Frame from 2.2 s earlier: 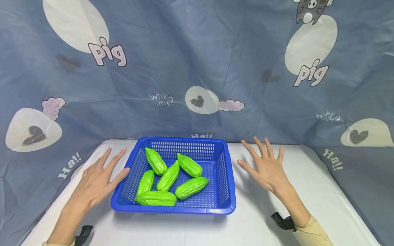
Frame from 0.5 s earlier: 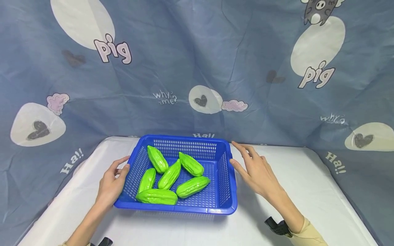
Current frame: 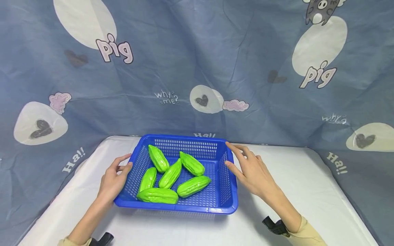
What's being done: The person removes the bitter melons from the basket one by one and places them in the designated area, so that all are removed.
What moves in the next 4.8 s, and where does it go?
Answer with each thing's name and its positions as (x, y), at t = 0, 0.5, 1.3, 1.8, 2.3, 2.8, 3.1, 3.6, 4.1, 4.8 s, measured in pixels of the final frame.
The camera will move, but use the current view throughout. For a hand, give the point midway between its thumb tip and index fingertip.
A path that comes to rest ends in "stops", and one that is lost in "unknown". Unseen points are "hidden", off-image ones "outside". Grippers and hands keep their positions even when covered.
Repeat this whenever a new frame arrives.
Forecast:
green bitter melon: (194, 186) (194, 186) (194, 186) (194, 186) (193, 186) (192, 185) (192, 184) (194, 182) (200, 172) (220, 148)
left hand: (127, 158) (131, 150) stops
right hand: (222, 152) (211, 157) (192, 171) (183, 176) (183, 182) (186, 187) (185, 185) (185, 181) (192, 169) (217, 143)

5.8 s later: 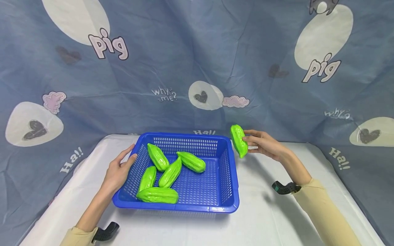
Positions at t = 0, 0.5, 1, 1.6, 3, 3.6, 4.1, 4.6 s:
green bitter melon: (239, 141) (241, 148) stops
right hand: (239, 136) (240, 142) (241, 145) (240, 145) (246, 142) (242, 134) (229, 133) (211, 136)

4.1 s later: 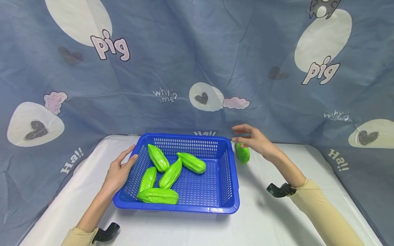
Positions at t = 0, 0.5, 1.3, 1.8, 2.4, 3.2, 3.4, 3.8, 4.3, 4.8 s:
right hand: (229, 134) (212, 137) (189, 140) (180, 145) (179, 150) (183, 159) (182, 159) (180, 159) (180, 156) (186, 149)

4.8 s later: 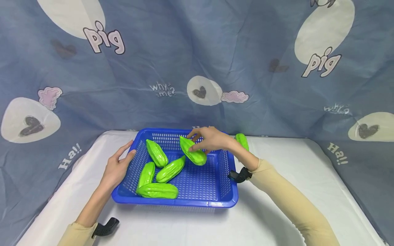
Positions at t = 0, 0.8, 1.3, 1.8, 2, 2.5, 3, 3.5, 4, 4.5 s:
green bitter melon: (193, 151) (225, 136) (239, 136) (250, 135) (253, 137) (256, 144) (254, 147) stops
right hand: (184, 145) (221, 128) (237, 129) (248, 129) (252, 130) (254, 136) stops

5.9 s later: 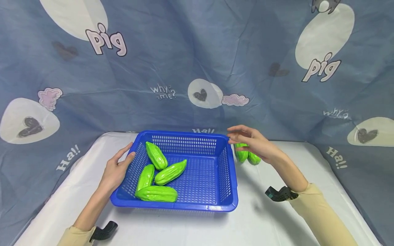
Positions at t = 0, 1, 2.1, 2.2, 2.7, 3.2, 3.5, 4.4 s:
right hand: (226, 134) (187, 139) (167, 146) (167, 148) (168, 152) (168, 161) (167, 165) (169, 171)

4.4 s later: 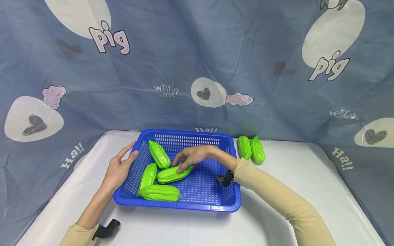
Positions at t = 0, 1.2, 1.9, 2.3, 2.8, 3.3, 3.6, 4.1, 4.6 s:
green bitter melon: (174, 174) (176, 175) (188, 166) (198, 159) (213, 145) (229, 134) (237, 134) (252, 134) (262, 138)
right hand: (171, 170) (174, 170) (185, 162) (196, 157) (212, 142) (229, 132) (238, 132) (252, 132) (263, 136)

